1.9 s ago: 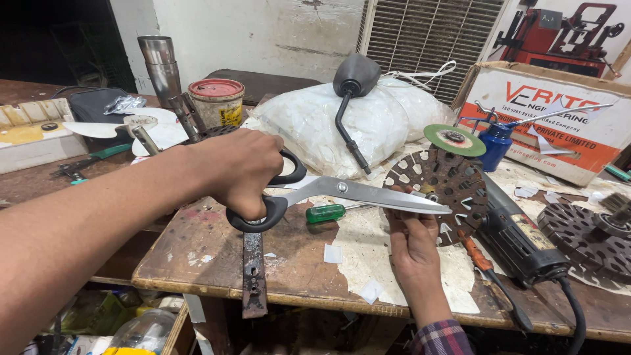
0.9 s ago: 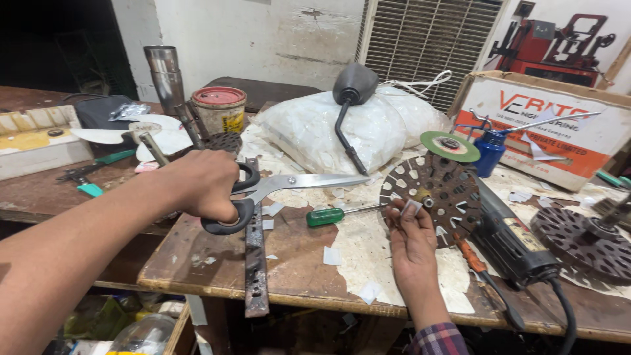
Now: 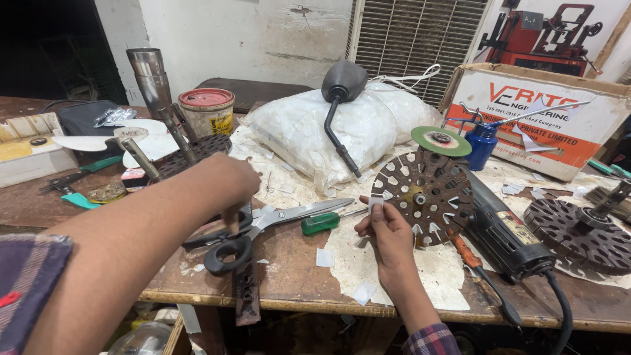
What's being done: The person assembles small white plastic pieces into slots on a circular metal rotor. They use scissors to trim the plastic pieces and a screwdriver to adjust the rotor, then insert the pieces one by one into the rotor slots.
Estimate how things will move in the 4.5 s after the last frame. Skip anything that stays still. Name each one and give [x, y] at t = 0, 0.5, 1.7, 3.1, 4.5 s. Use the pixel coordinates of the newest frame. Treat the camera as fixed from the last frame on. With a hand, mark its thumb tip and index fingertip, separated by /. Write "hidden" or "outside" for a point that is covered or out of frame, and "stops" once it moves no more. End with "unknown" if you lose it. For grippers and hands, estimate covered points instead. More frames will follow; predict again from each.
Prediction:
small white plastic piece: [376, 203] [367, 212] [351, 209] [355, 223] [381, 221]
left hand: [231, 232]/[235, 201] [360, 213]/[360, 207] [348, 211]/[346, 206] [346, 223]/[352, 214] [361, 242]/[377, 222]
right hand: [375, 205]/[362, 199] [368, 225]/[365, 197] [358, 214]/[356, 207] [361, 224]/[360, 216] [391, 228]/[387, 221]

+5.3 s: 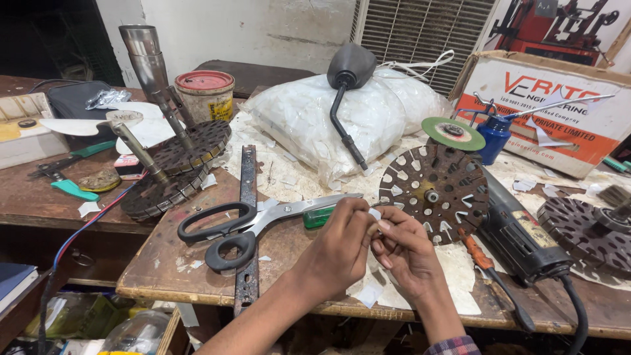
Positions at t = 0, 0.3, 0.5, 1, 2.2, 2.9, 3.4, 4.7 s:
small white plastic piece: [375, 215] [370, 220] [371, 218] [375, 211] [367, 214] stops
left hand: [367, 231]/[369, 219] [363, 219]/[361, 215] [366, 218]/[366, 212] [365, 214]/[373, 202] [365, 217]/[357, 216] [362, 218]/[361, 215] [358, 209]/[354, 208] [360, 208]/[354, 203]
right hand: [381, 226]/[372, 216] [377, 219]/[361, 218] [376, 218]/[365, 211] [374, 213]/[370, 205] [369, 217]/[371, 220] [367, 218]/[364, 206] [358, 217]/[348, 205] [367, 215]/[361, 207]

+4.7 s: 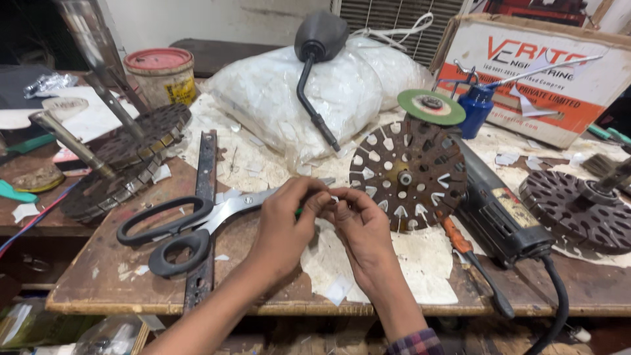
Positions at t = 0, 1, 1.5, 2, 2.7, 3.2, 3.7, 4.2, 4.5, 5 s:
left hand: [328, 196]/[322, 192] [328, 193]/[324, 192] [335, 199]/[330, 199] [330, 202]/[320, 202] [321, 208]/[320, 203] [308, 216]/[314, 205] [405, 193]/[421, 176] [442, 166]/[449, 153] [431, 171]/[441, 156] [439, 182]/[453, 166]
right hand: [339, 203]/[332, 194] [336, 203]/[334, 195] [339, 212]/[341, 202] [331, 213]/[335, 212] [326, 220]/[339, 200] [414, 225]/[408, 227] [478, 177]/[489, 168] [456, 184]/[454, 170] [456, 182]/[453, 167] [463, 191]/[459, 168]

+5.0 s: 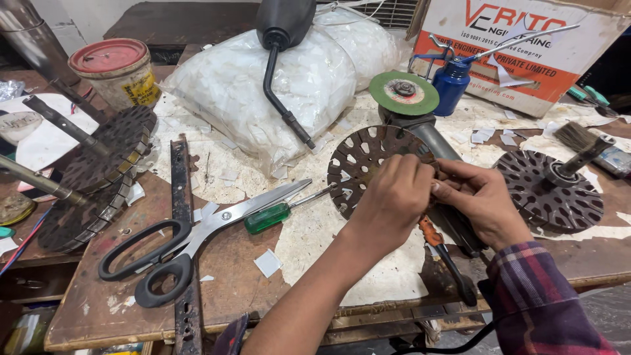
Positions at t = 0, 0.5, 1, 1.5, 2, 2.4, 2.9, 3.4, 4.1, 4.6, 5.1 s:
left hand: [410, 192]/[422, 180] [417, 174]/[418, 163] [413, 169]/[410, 164] [414, 169]/[412, 170] [412, 170]/[410, 162] [411, 175]/[416, 169] [411, 179]/[410, 171] [407, 179]/[413, 134] [410, 181]/[417, 136] [411, 183]/[421, 138] [411, 183]/[423, 138]

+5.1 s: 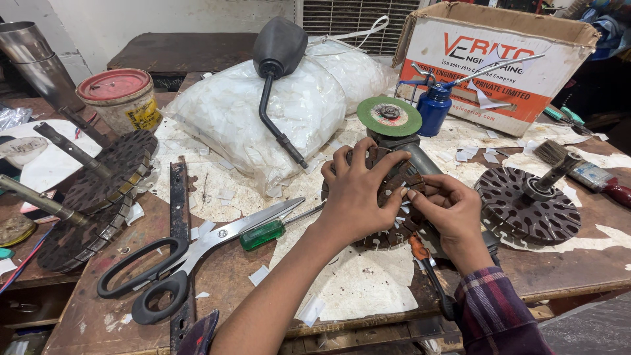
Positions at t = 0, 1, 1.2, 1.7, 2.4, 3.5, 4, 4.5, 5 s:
small white plastic piece: [405, 188] [406, 189] [400, 186] [385, 171] hidden hidden [352, 158] [350, 152] [345, 153]
slotted circular metal rotor with shaft: [374, 197] [374, 198] [372, 197] [367, 193] [370, 202] [351, 187] [341, 169] [335, 168] [333, 168]
left hand: [398, 196]/[407, 155] [398, 197]/[407, 157] [397, 194]/[403, 156] [379, 178]/[378, 139] [352, 220]/[365, 172] [352, 198]/[353, 178] [337, 152]/[334, 139] [341, 146]/[342, 143] [335, 146]/[340, 142]
right hand: [414, 197]/[420, 179] [416, 194]/[421, 176] [413, 194]/[416, 176] [393, 178]/[397, 165] [389, 162]/[383, 183] [388, 181]/[380, 168] [365, 149]/[356, 143] [360, 143]/[353, 141] [356, 145]/[350, 142]

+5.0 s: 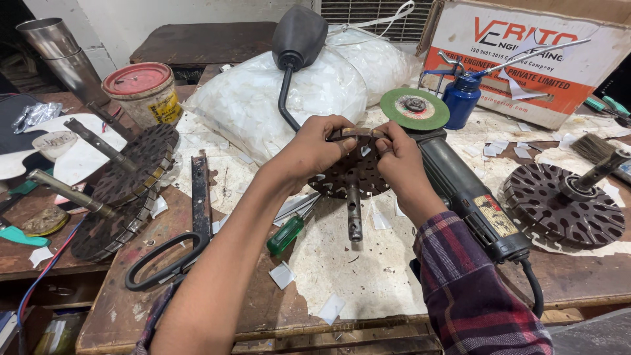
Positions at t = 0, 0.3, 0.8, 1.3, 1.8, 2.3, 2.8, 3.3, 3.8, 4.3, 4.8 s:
small white plastic piece: [365, 151] [363, 151] [364, 151] [365, 151] [364, 150] [363, 152] [362, 156] [360, 159] [359, 163] stops
left hand: [355, 144]/[360, 140] [354, 145]/[360, 138] [354, 146]/[352, 142] [352, 147]/[359, 138] [352, 146]/[361, 129] [351, 149]/[361, 130] [348, 154]/[359, 134] [362, 168]/[353, 134] [353, 172]/[348, 145] [350, 176]/[356, 152] [345, 175]/[356, 152]
right hand: [377, 143]/[371, 139] [377, 144]/[372, 139] [379, 146]/[373, 140] [378, 143]/[374, 139] [378, 143]/[374, 139] [377, 144]/[373, 139] [377, 150]/[369, 139] [380, 158]/[374, 144] [377, 165]/[367, 148] stops

